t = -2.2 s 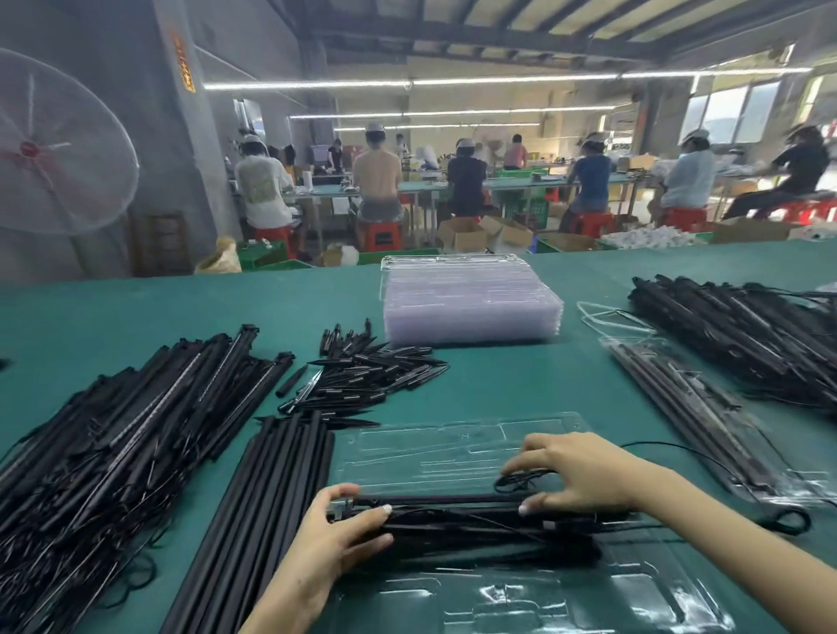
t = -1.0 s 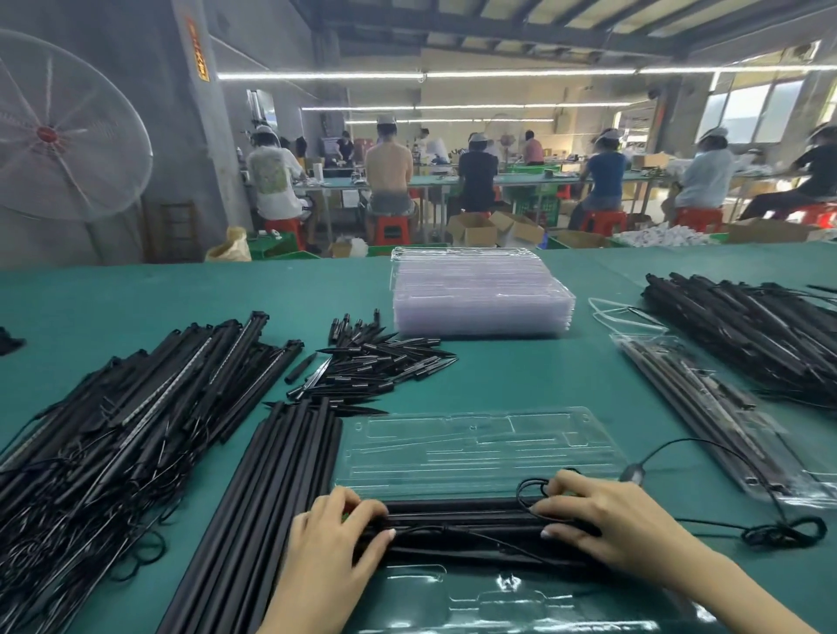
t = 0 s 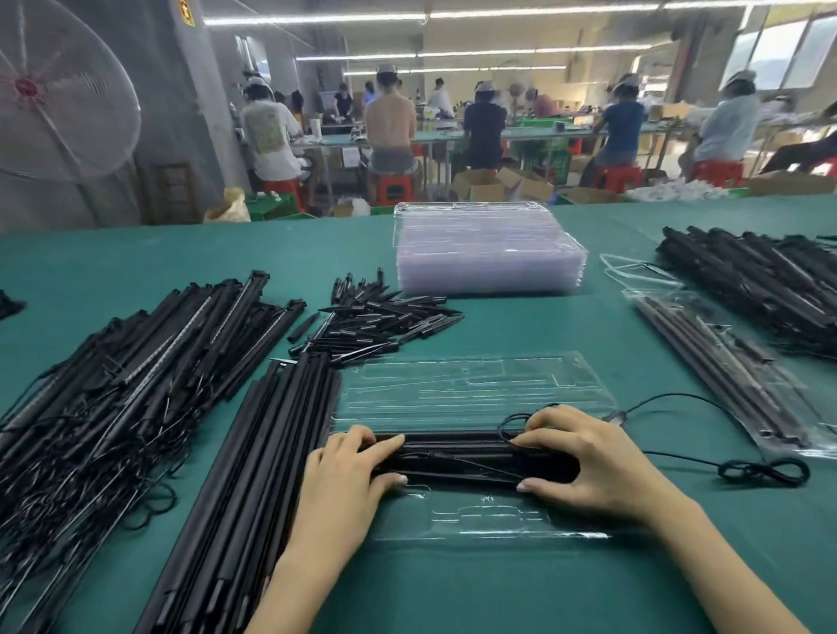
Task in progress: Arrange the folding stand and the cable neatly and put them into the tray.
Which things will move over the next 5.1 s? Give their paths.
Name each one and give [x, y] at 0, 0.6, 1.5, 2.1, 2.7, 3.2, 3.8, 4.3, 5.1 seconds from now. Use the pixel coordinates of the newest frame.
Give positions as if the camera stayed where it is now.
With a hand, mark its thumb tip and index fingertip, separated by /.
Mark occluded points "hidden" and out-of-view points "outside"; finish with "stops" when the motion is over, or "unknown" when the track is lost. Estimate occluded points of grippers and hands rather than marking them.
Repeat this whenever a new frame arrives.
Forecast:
black folding stand rods: [455, 457] [465, 455] [474, 455] [463, 456] [466, 456] [478, 451] [480, 443] [470, 405] [463, 389]
black cable with inline controller: [615, 418] [643, 407] [645, 386] [645, 386] [645, 386] [645, 386] [645, 386] [635, 362] [656, 390]
left hand: [407, 460]/[407, 417] [416, 454]/[421, 421] [410, 445]/[424, 424] [427, 451]/[454, 414] [429, 450]/[448, 439] [454, 467]/[462, 445] [448, 447]/[447, 446] [443, 434]/[440, 420] [433, 423]/[429, 409]
right hand: [519, 487]/[513, 446] [554, 411]/[544, 412] [562, 480]/[565, 474] [570, 458]/[570, 460] [573, 430]/[590, 425] [615, 430]/[605, 431] [613, 442]/[598, 423] [618, 368]/[622, 343] [761, 438]/[770, 437]

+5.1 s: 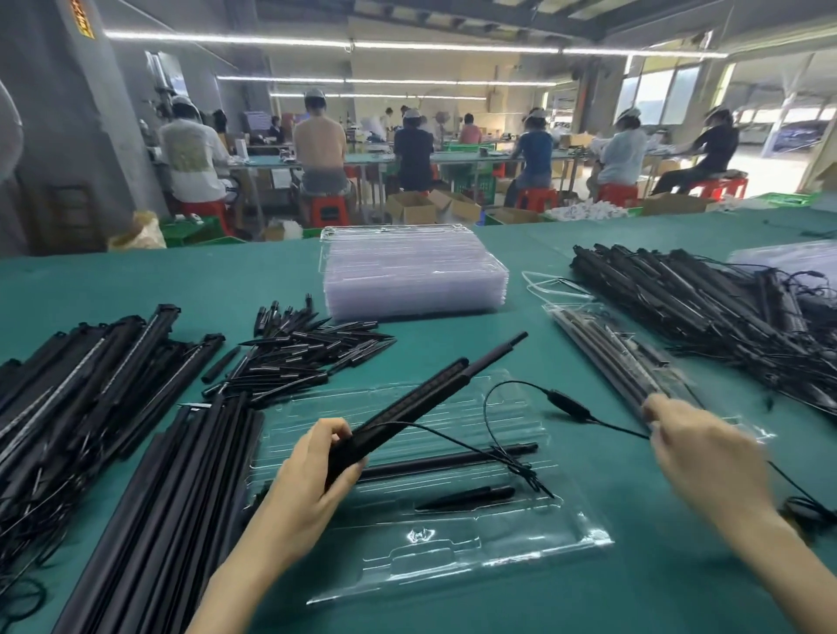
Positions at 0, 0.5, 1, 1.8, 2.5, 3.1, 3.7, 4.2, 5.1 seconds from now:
black folding stand rods: [390, 421] [397, 456] [406, 465] [408, 482] [400, 485] [402, 485] [409, 481] stops
black cable with inline controller: [569, 405] [568, 405] [573, 381] [580, 393] stops
left hand: [361, 460]/[355, 446] [373, 480]/[369, 453] [377, 488]/[378, 461] [383, 522]/[382, 509] [388, 507]/[405, 480] [384, 504]/[403, 482] [383, 519]/[405, 521] [377, 535]/[411, 518] [381, 547]/[406, 515]
right hand: [663, 438]/[669, 437] [495, 508]/[503, 470] [590, 420]/[577, 425] [548, 472]/[538, 468] [523, 486]/[505, 480] [552, 465]/[545, 465] [647, 461]/[576, 416] [552, 464]/[537, 450] [575, 398]/[581, 373]

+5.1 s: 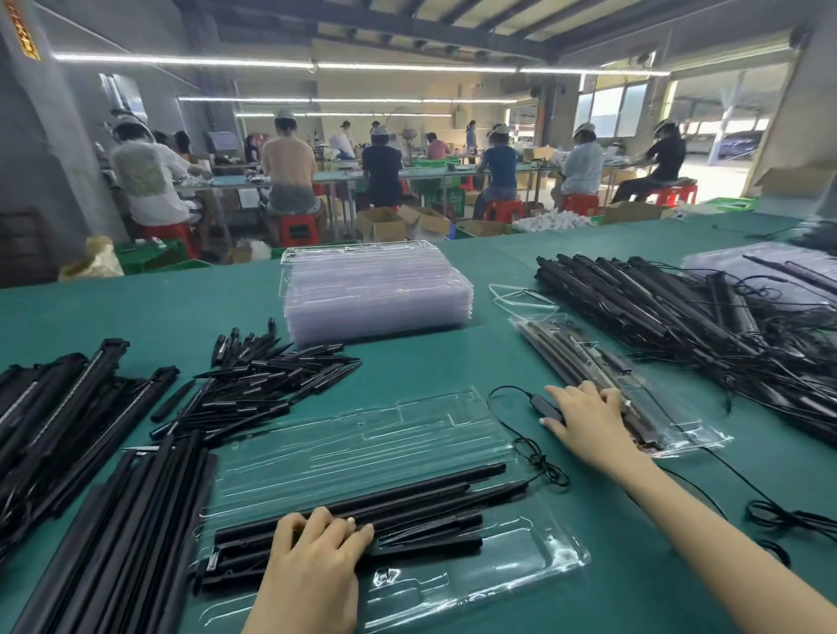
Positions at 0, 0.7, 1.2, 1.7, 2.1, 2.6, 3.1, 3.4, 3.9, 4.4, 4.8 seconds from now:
black cable with inline controller: [545, 409] [518, 389] [456, 416] [434, 514] [427, 552] [377, 600] [398, 598] [399, 602] [394, 602] [401, 596] [401, 599]
left hand: [341, 594]/[368, 554] [508, 529]/[498, 470] [428, 431]/[435, 452] [385, 526]/[388, 551] [332, 580]/[351, 589] [255, 558]/[309, 557] outside [403, 590]/[422, 568] [384, 576]/[413, 569] [401, 592]/[412, 566] [393, 609]/[405, 583]
right hand: [541, 412]/[546, 386] [508, 420]/[507, 384] [480, 404]/[461, 380] [477, 484]/[447, 467] [471, 525]/[455, 522] [422, 590]/[419, 586] [439, 604]/[424, 604] [457, 599]/[439, 603] [451, 586]/[430, 595] [459, 592]/[435, 593] [462, 573]/[427, 582]

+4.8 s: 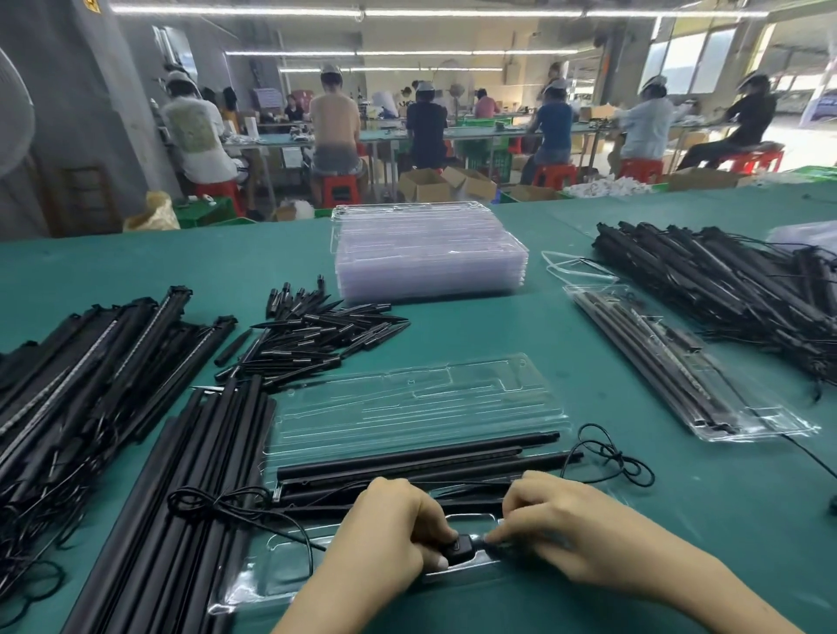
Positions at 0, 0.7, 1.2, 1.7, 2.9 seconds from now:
black cable with inline controller: [456, 549] [496, 533] [422, 552] [442, 551] [418, 553]
left hand: [446, 557]/[458, 535] [518, 519]/[506, 490] [556, 506]/[561, 465] [594, 511]/[579, 472] [540, 507]/[552, 496]
right hand: [516, 532]/[480, 536] [614, 481]/[614, 466] [660, 467]/[682, 467] [568, 503]/[593, 527] [565, 535]/[549, 520]

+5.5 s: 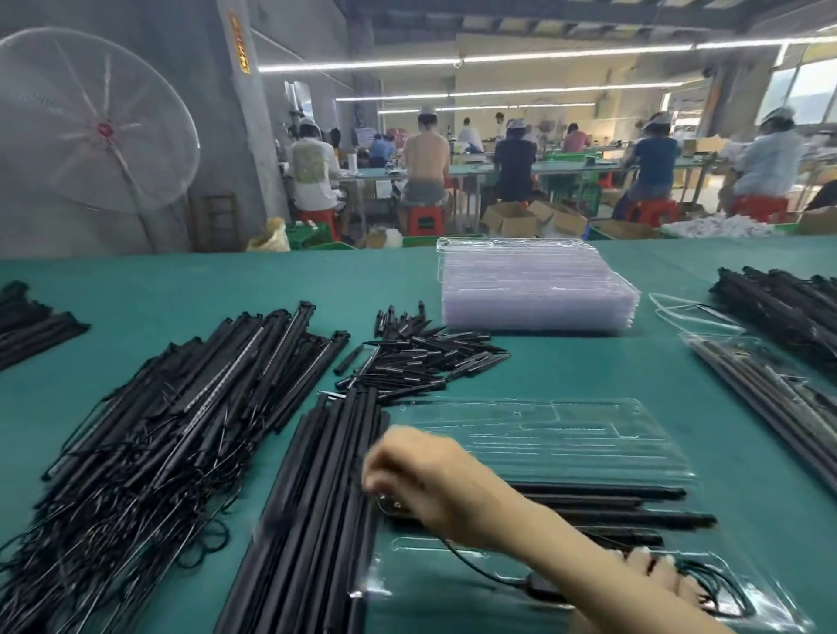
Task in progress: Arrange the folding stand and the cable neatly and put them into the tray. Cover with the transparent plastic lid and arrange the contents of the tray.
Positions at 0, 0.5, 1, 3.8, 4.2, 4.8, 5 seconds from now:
clear plastic tray with hinged lid: [543, 497] [543, 497] [543, 497] hidden [507, 533] [524, 539] [522, 540]

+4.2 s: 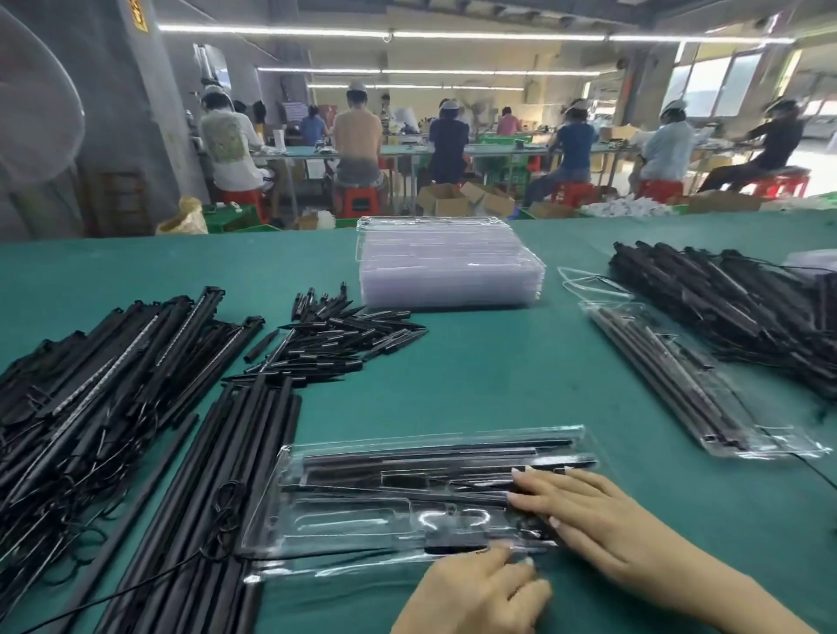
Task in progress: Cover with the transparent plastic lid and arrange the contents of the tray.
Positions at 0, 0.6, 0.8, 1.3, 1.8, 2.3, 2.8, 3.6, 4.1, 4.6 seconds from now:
clear plastic tray with hinged lid: [418, 499] [432, 504] [429, 506] [433, 509] [432, 513] [432, 506] [433, 505] [430, 503] [434, 504] [441, 505]
left hand: [522, 578]/[534, 616] [462, 510]/[461, 450] [462, 510]/[463, 452] [460, 510]/[462, 449] [459, 507]/[459, 444] [460, 497]/[457, 440] [457, 493]/[457, 440] [456, 500]/[455, 438] [454, 488]/[456, 436] [414, 479]/[442, 430]
right hand: [553, 520]/[510, 496] [607, 494]/[581, 471] [609, 525]/[578, 481] [629, 492]/[613, 495] [606, 490]/[656, 527] [602, 495]/[625, 520] [603, 499]/[626, 523] [600, 490]/[631, 516] [602, 485]/[643, 526] [502, 540]/[450, 516]

